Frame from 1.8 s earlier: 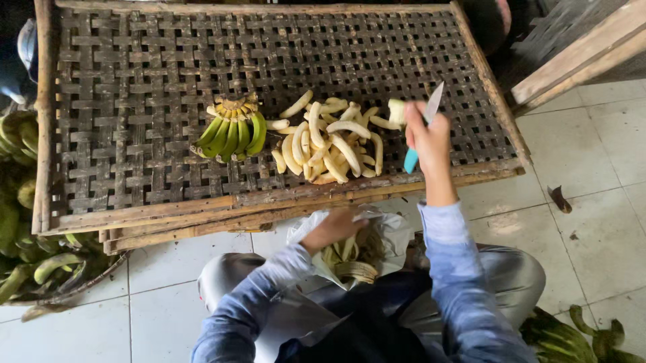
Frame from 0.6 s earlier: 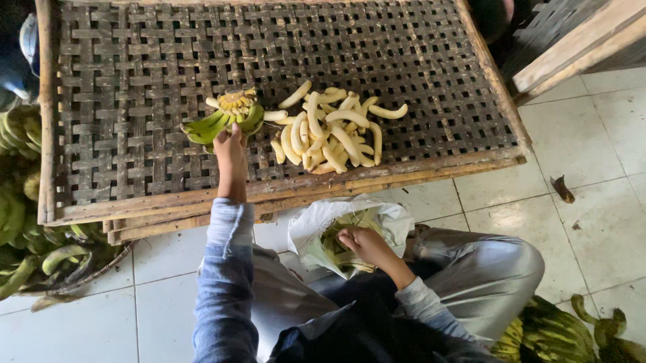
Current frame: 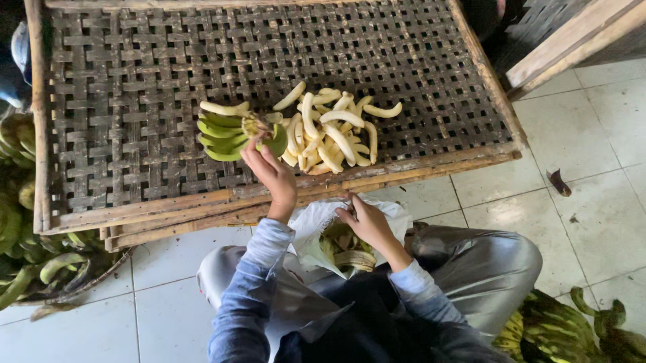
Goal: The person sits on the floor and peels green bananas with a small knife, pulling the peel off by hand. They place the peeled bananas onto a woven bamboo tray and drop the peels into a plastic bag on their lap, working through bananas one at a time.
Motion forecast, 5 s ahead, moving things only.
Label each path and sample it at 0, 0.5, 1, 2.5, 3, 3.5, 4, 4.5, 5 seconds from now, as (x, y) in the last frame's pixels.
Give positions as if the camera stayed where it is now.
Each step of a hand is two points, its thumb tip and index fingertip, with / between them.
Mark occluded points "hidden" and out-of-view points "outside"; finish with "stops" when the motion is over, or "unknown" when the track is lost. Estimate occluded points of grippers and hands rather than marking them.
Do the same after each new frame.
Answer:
small knife with teal handle: (352, 209) (314, 176) (320, 171) hidden (349, 171) (360, 172) (378, 185) hidden hidden
single banana: (276, 142) (309, 166) (313, 178) (296, 138) (330, 162) (334, 168) (342, 171) (310, 131) (274, 87)
left hand: (266, 144)/(263, 133) (290, 157)/(300, 157) (299, 162)/(311, 160) (291, 141)/(282, 134) (332, 164)/(336, 159) (332, 161)/(330, 152) (342, 170)/(346, 149) (263, 123)/(237, 113) (264, 137)/(258, 124)
right hand: (338, 212)/(343, 194) (322, 182)/(320, 156) (324, 175)/(325, 161) (357, 234)/(354, 227) (345, 170)/(351, 165) (352, 165)/(351, 168) (380, 162)/(371, 157) (357, 230)/(362, 232) (342, 226)/(340, 223)

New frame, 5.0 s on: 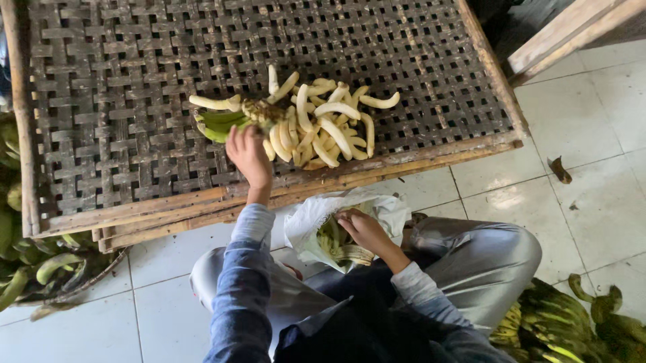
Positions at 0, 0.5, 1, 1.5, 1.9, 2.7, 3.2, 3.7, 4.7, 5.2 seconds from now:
small knife with teal handle: hidden hidden hidden (356, 169) (354, 169) (392, 213) (362, 213) (361, 195) (358, 212) (404, 212)
bunch of green bananas on stem: (234, 121) (241, 120) (241, 124) (249, 124) stops
single banana: hidden (239, 95) (199, 107) (339, 167) (344, 174) (337, 175) (313, 167) (335, 172) (337, 182) (286, 133)
left hand: (258, 131)/(251, 117) (232, 104)/(227, 87) (186, 115)/(179, 97) (347, 173)/(337, 155) (353, 183)/(340, 160) (343, 184)/(347, 162) (304, 150)/(315, 141) (323, 165)/(338, 149) (350, 182)/(341, 144) (304, 131)/(289, 125)
right hand: (340, 219)/(338, 216) (338, 218)/(335, 212) (324, 214)/(328, 193) (357, 172)/(361, 148) (356, 175)/(360, 160) (386, 186)/(387, 206) (353, 212)/(368, 201) (359, 174)/(352, 181) (363, 170)/(355, 170) (386, 199)/(382, 205)

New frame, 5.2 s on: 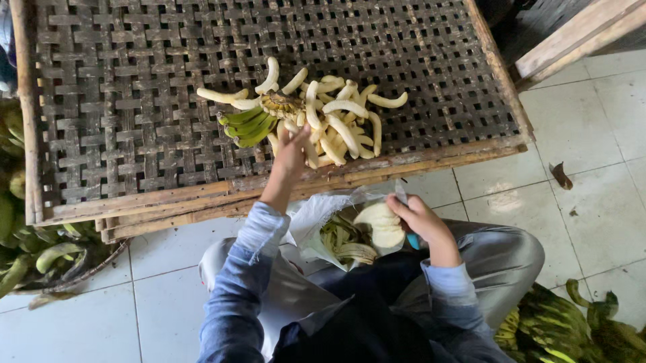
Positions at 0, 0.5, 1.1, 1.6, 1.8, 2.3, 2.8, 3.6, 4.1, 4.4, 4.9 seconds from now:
small knife with teal handle: (407, 213) hidden hidden (362, 179) (356, 171) (355, 170) (376, 193) (356, 170) (377, 228) (373, 209) (366, 174)
single banana: (294, 129) (309, 101) stops
single banana: hidden hidden hidden (318, 147) (345, 177) (341, 172) (347, 180) (345, 169) (324, 164) (325, 163) (340, 174)
left hand: (310, 128)/(295, 122) (250, 136)/(231, 141) (305, 123)/(312, 114) (304, 128)/(298, 119) (338, 163)/(336, 151) (345, 167)/(343, 155) (353, 190)/(346, 162) (339, 174)/(340, 157) (330, 170)/(309, 156) (310, 155)/(306, 144) (324, 157)/(335, 153)
right hand: (389, 199)/(385, 205) (353, 230)/(362, 230) (351, 230)/(353, 225) (362, 186)/(367, 165) (359, 176)/(364, 153) (359, 171)/(364, 156) (373, 169)/(362, 170) (358, 176)/(355, 163) (377, 196)/(376, 204) (356, 216)/(364, 208) (359, 171)/(355, 173)

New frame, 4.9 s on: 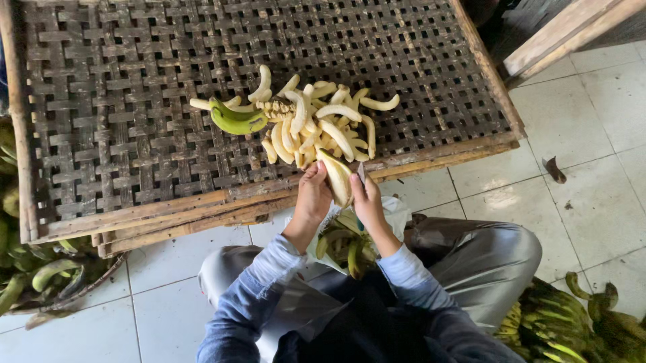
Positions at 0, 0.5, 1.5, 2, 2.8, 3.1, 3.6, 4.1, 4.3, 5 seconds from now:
small knife with teal handle: (361, 176) (372, 189) (351, 226) (353, 212) (360, 179) (361, 179) (366, 205) (380, 259) (363, 205) (373, 199)
single banana: (336, 177) (342, 173) (179, 147) stops
single banana: hidden hidden hidden (283, 103) (346, 183) (346, 186) (342, 185) (299, 158) (319, 169) (335, 174)
left hand: (320, 162)/(330, 157) (340, 172)/(341, 153) (231, 114)/(214, 115) (276, 109)/(285, 96) (340, 186)/(338, 174) (344, 191)/(341, 176) (331, 184)/(336, 165) (289, 161)/(288, 144) (309, 167)/(316, 159) (338, 167)/(330, 154)
right hand: (355, 173)/(351, 176) (370, 164)/(363, 173) (351, 230)/(355, 228) (355, 227)/(356, 219) (363, 183)/(365, 161) (363, 183)/(365, 171) (368, 181)/(357, 193) (361, 213)/(357, 225) (356, 208)/(363, 199) (354, 176)/(351, 173)

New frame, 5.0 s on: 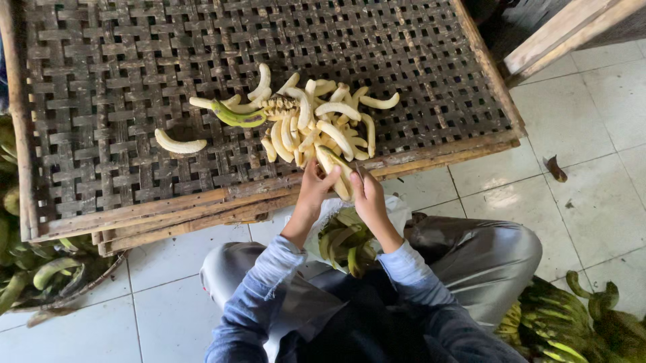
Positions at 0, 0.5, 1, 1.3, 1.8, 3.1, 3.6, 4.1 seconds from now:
small knife with teal handle: (373, 198) (381, 193) hidden hidden hidden (362, 170) (361, 176) (388, 217)
bunch of green bananas on stem: (254, 112) (254, 112) (254, 112) (258, 113) (275, 103) (260, 114) stops
single banana: (334, 172) (336, 168) (185, 122) (135, 167) stops
single banana: hidden hidden hidden hidden (293, 114) (351, 177) (348, 179) (334, 175)
left hand: (338, 166)/(330, 152) (333, 165)/(335, 148) (206, 126)/(174, 117) (232, 105)/(200, 108) (282, 122)/(288, 110) (348, 183)/(348, 161) (341, 181)/(341, 162) (340, 182)/(340, 157)
right hand: (354, 175)/(351, 171) (390, 160)/(374, 166) (348, 226)/(359, 227) (353, 218)/(354, 217) (356, 220)/(353, 214) (363, 172)/(368, 159) (368, 173)/(365, 176) (383, 188)/(380, 208)

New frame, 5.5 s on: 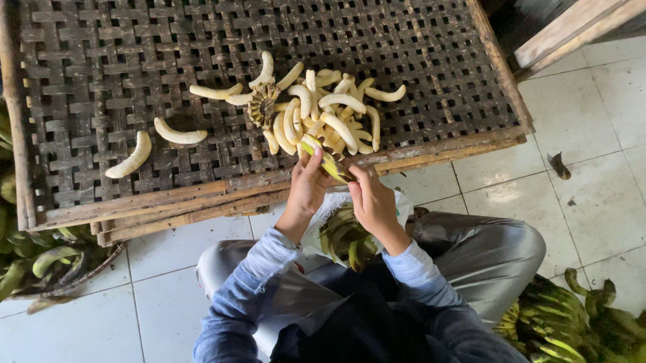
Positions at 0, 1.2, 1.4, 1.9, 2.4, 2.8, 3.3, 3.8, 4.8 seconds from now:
small knife with teal handle: (346, 172) (383, 202) (387, 205) (373, 195) (402, 182) (400, 232) (390, 223) (414, 221) (400, 229)
bunch of green bananas on stem: (262, 105) (262, 105) (262, 105) (262, 105) (262, 105) (262, 105) (270, 102) (297, 111) (327, 212)
single banana: (323, 159) (340, 171) (339, 169) (332, 168) (302, 164) (266, 147) (223, 127) stops
banana peel: hidden (360, 174) (360, 170) (347, 159) (381, 153) (374, 210) (383, 213) (372, 214) (372, 214)
left hand: (316, 151)/(324, 143) (337, 173)/(337, 151) (334, 168)/(337, 146) (338, 163)/(340, 139) (313, 164)/(309, 138) (232, 107)/(200, 89) (265, 108)/(255, 93) (290, 124)/(286, 113) (298, 226)/(284, 224)
right hand: (352, 183)/(352, 167) (385, 166)/(376, 195) (388, 164)/(383, 194) (379, 154)/(371, 180) (414, 147)/(390, 164) (397, 201)/(387, 213) (387, 219)/(387, 215) (387, 208)/(407, 201) (391, 193)/(397, 192)

